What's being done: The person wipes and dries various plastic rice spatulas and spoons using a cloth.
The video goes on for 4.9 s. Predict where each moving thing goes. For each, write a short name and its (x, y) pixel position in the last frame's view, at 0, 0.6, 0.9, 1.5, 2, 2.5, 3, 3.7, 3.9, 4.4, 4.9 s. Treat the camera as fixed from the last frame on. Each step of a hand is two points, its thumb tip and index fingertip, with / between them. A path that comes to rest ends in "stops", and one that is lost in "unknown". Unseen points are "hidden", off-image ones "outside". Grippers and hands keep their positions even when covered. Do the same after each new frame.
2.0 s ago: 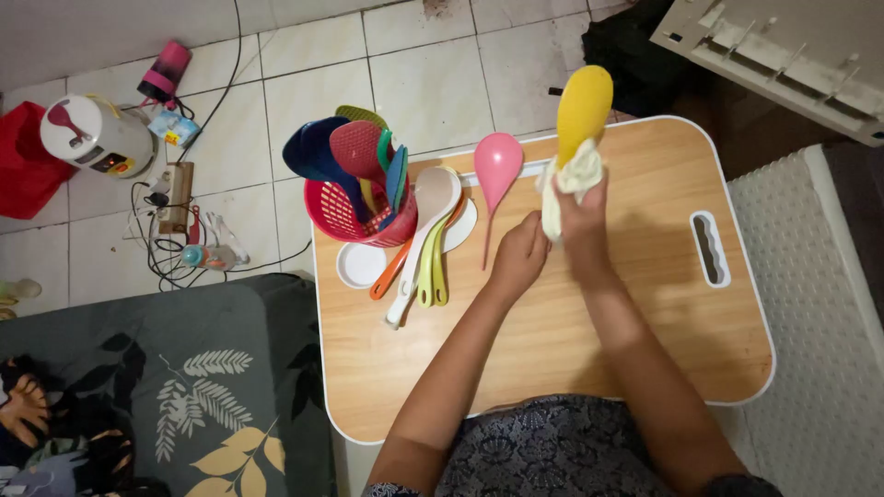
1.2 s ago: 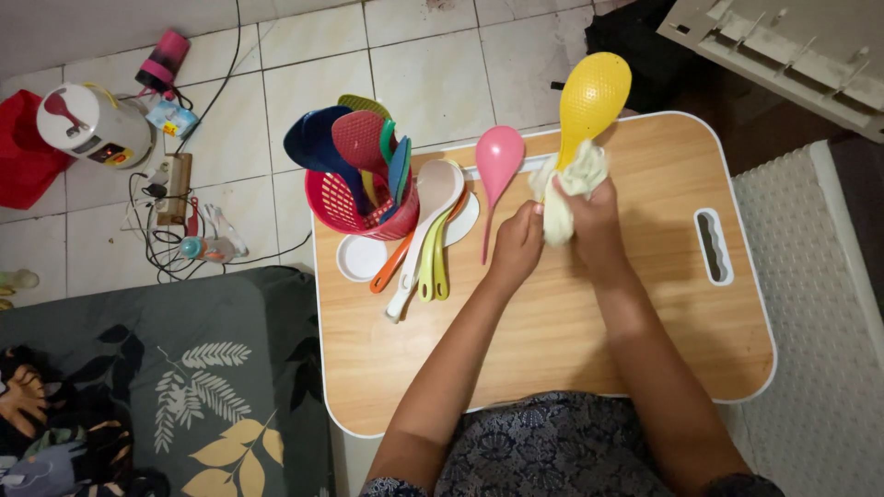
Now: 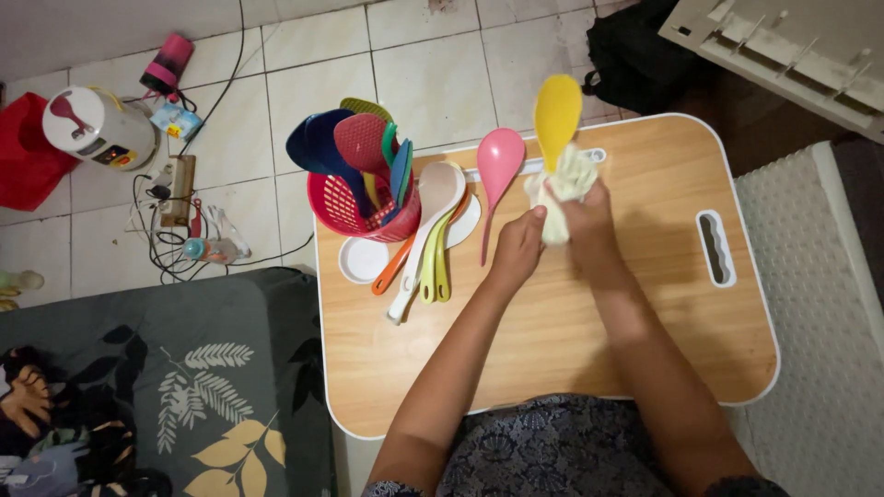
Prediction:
yellow plastic rice spatula: (552, 141) (558, 140) (546, 156) (562, 148) (561, 184) (561, 189) (558, 186) (554, 159) (553, 173) stops
white wiping cloth: (564, 185) (566, 179) (549, 199) (555, 159) (577, 150) (571, 155) (573, 155) (548, 182) (566, 164) (561, 178) (567, 172)
left hand: (541, 209)/(547, 235) (538, 204)/(542, 229) (534, 205)/(540, 217) (546, 213)/(543, 228) (552, 216)/(552, 231) (550, 219)/(551, 231) stops
right hand: (549, 185)/(553, 164) (549, 177)/(555, 159) (535, 205)/(542, 181) (554, 182)/(568, 146) (576, 163)/(585, 154) (573, 162)/(572, 150) (575, 165)/(574, 148) (554, 181)/(549, 174) (572, 164)/(575, 154) stops

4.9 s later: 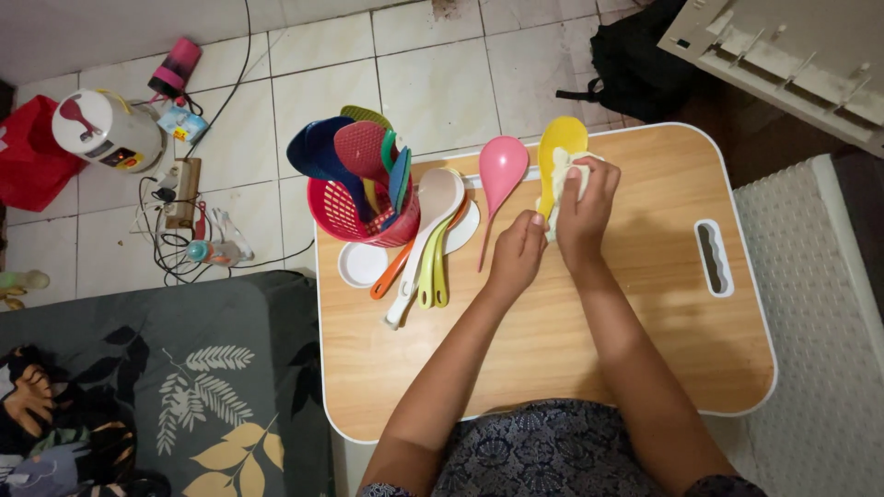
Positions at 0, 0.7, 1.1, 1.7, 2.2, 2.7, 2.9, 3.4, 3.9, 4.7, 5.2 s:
yellow plastic rice spatula: (551, 173) (556, 168) (565, 170) (564, 168) (561, 182) (560, 171) (564, 164) (565, 156) (546, 157) (551, 149) (552, 157)
white wiping cloth: (566, 177) (556, 185) (563, 178) (555, 176) (562, 157) (573, 181) (582, 176) (552, 174) (562, 168) (547, 175) (555, 154)
left hand: (539, 217)/(544, 234) (554, 232)/(544, 222) (557, 238)/(548, 226) (553, 231)/(546, 221) (554, 235)/(548, 222) (553, 231)/(551, 216) (554, 227)/(546, 194) (542, 219)/(545, 205) (534, 217)/(539, 197) (525, 211)/(545, 217) (533, 214)/(546, 202)
right hand: (575, 171)/(579, 161) (558, 181)/(559, 174) (569, 181)/(567, 165) (559, 177)/(556, 165) (561, 157)/(559, 142) (573, 168)/(587, 159) (579, 165)/(595, 155) (548, 184)/(554, 156) (561, 181)/(563, 146) (534, 204)/(523, 177) (537, 182)/(532, 151)

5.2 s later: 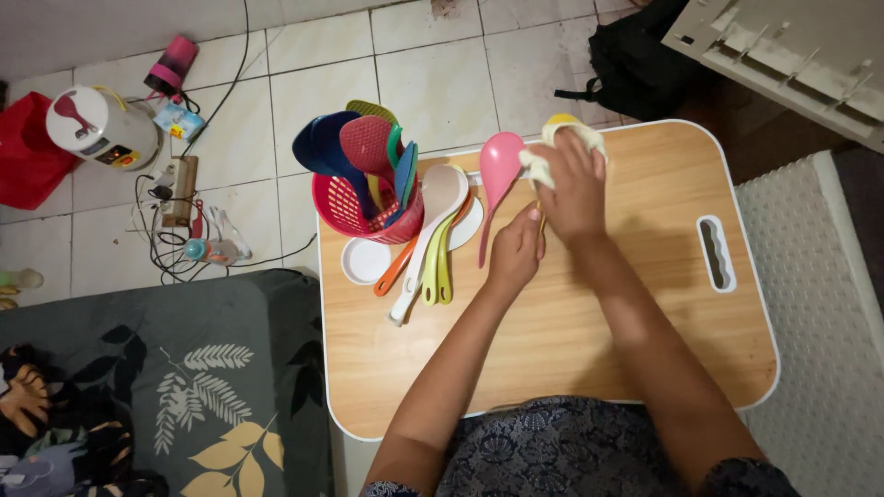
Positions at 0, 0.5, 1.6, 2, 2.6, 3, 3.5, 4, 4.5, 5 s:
yellow plastic rice spatula: (555, 155) (558, 154) (564, 162) (597, 141) (555, 137) (568, 135) (594, 145) (594, 147) (572, 167) (572, 175)
white wiping cloth: (558, 152) (556, 157) (557, 198) (578, 186) (552, 197) (560, 196) (570, 196) (577, 189) (604, 160) (594, 128)
left hand: (536, 211)/(548, 199) (537, 210)/(550, 199) (537, 212)/(548, 217) (546, 216)/(548, 230) (536, 217)/(545, 226) (541, 217)/(543, 230) (547, 215)/(544, 232) (549, 218)/(545, 232) (560, 225)/(557, 215) (560, 227)/(557, 221)
right hand: (540, 180)/(535, 149) (539, 185)/(535, 152) (548, 203)/(557, 186) (585, 171)/(590, 157) (554, 197)/(544, 185) (557, 194)/(555, 177) (564, 192)/(564, 177) (571, 181)/(578, 167) (600, 145)/(615, 128) (586, 140)/(608, 105)

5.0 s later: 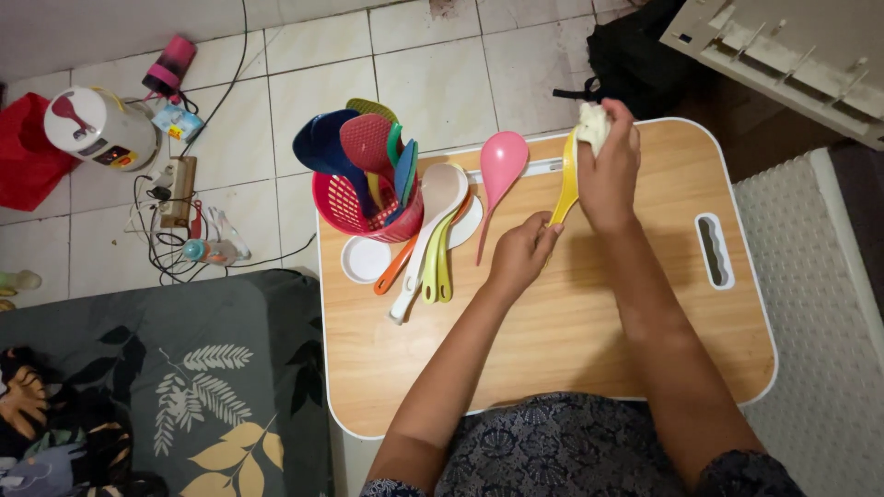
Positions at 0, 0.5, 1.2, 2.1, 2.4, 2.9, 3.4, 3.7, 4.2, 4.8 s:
yellow plastic rice spatula: (570, 174) (572, 173) (562, 165) (560, 172) (563, 162) (570, 163) (593, 151) (570, 138) (576, 144) (565, 150)
white wiping cloth: (593, 127) (596, 128) (584, 151) (580, 145) (573, 156) (572, 164) (594, 168) stops
left hand: (560, 226)/(557, 220) (559, 228)/(552, 218) (552, 225)/(547, 215) (554, 224)/(553, 221) (549, 223)/(546, 217) (552, 226)/(549, 219) (563, 218)/(560, 214) (548, 210)/(544, 209) (551, 212)/(547, 209) (545, 217)/(544, 212)
right hand: (584, 139)/(606, 104) (584, 136)/(594, 109) (556, 189)/(548, 156) (575, 141)/(590, 135) (541, 181)/(540, 162) (538, 182)/(532, 161) (545, 167)/(543, 143) (491, 199)/(493, 173) unknown

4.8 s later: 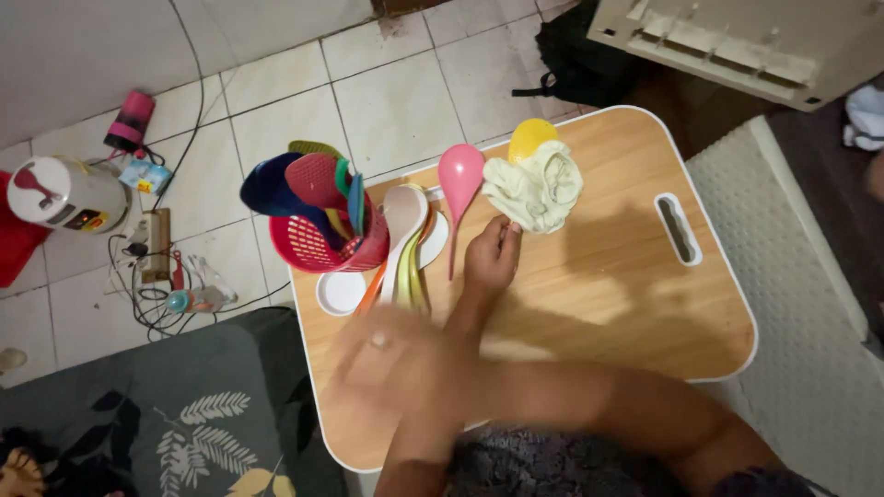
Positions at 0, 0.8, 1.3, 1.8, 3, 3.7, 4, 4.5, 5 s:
yellow plastic rice spatula: (526, 156) (518, 177) (521, 187) (521, 181) (556, 143) (521, 138) (550, 114) (528, 132) (522, 150)
white wiping cloth: (533, 186) (513, 153) (521, 151) (546, 148) (529, 192) (505, 207) (520, 188) (512, 199) (519, 196)
left hand: (516, 225)/(515, 219) (511, 231)/(512, 220) (516, 231)/(516, 222) (517, 231)/(518, 221) (508, 226)/(514, 234) (495, 227)/(505, 226) (515, 234)/(504, 202) (505, 235)/(509, 223) (506, 224)/(506, 221)
right hand: (362, 328)/(370, 312) (511, 167)/(516, 120) (507, 171)/(505, 138) (548, 128)/(542, 120) (537, 170)/(522, 175) (498, 205)/(495, 204) (523, 175)/(512, 179) (512, 181)/(504, 182) (517, 181)/(508, 184)

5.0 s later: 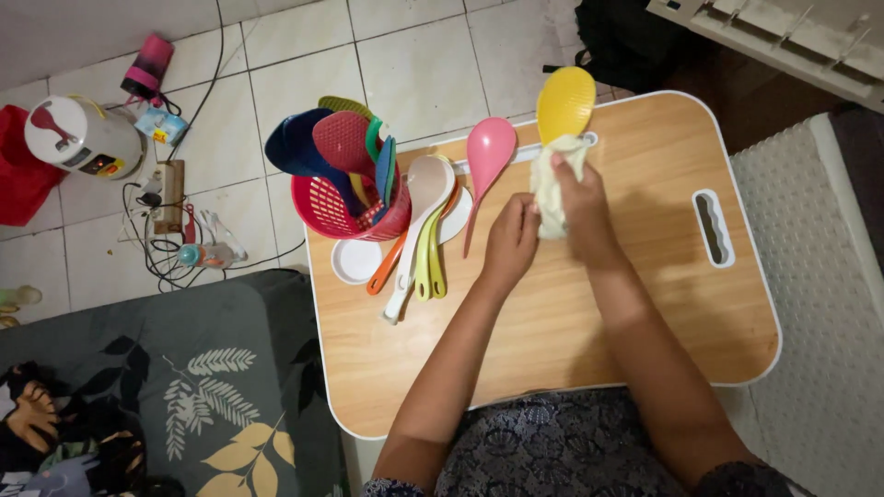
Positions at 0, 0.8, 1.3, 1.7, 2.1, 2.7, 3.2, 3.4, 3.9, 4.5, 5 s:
yellow plastic rice spatula: (559, 131) (548, 165) (541, 157) (544, 153) (544, 164) (541, 155) (541, 154) (542, 174) (536, 154) (536, 161) (549, 166)
white wiping cloth: (555, 179) (604, 127) (534, 149) (522, 156) (526, 144) (521, 166) (522, 164) (550, 127) (532, 189) (527, 215) (554, 146)
left hand: (535, 208)/(535, 205) (549, 214)/(540, 205) (542, 217)/(531, 199) (543, 216)/(535, 201) (546, 216)/(536, 199) (542, 217)/(530, 199) (543, 217)/(532, 202) (549, 211)/(541, 205) (522, 203)/(532, 199) (502, 198)/(527, 214) (536, 205)/(537, 218)
right hand: (551, 163)/(541, 166) (609, 99)/(639, 85) (524, 175)/(537, 142) (535, 176)/(528, 152) (529, 169)/(526, 144) (520, 184)/(528, 160) (525, 180)/(533, 153) (554, 146)/(559, 110) (541, 204)/(545, 174) (541, 223)/(538, 191) (568, 159)/(565, 126)

